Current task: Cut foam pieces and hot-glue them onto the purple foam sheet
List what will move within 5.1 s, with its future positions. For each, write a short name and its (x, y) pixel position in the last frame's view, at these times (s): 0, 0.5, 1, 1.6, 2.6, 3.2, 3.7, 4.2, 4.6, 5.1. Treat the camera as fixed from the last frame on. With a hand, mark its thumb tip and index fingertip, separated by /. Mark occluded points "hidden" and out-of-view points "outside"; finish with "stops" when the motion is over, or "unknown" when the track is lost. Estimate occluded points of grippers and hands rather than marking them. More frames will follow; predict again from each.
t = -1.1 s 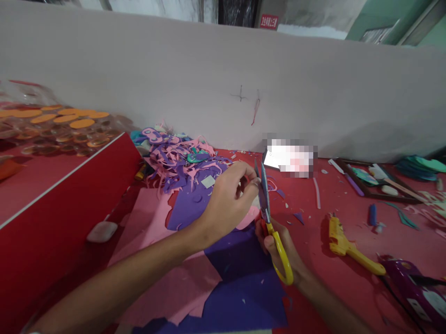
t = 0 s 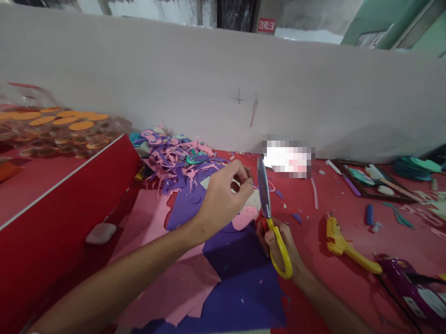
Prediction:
tiny cream foam piece: (251, 183) (254, 175) (253, 172) (255, 179) (257, 180) (257, 180) (257, 179) (254, 178) stops
left hand: (250, 182)/(246, 186) (253, 178)/(252, 176) (255, 172)/(248, 181) (250, 179)/(250, 187) (251, 180)/(252, 188) (253, 178)/(254, 187) (254, 179)/(255, 187) (251, 176)/(250, 184) (249, 179)/(250, 185) (249, 179)/(251, 185)

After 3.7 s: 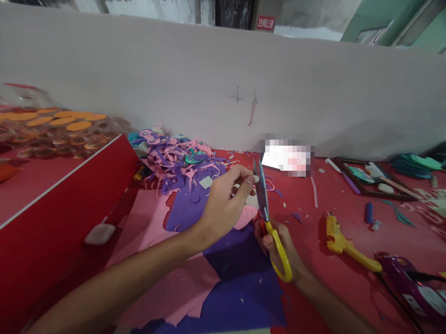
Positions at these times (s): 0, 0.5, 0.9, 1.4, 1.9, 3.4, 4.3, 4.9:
right hand: (265, 237)/(260, 240) (263, 235)/(254, 232) (266, 234)/(258, 240) stops

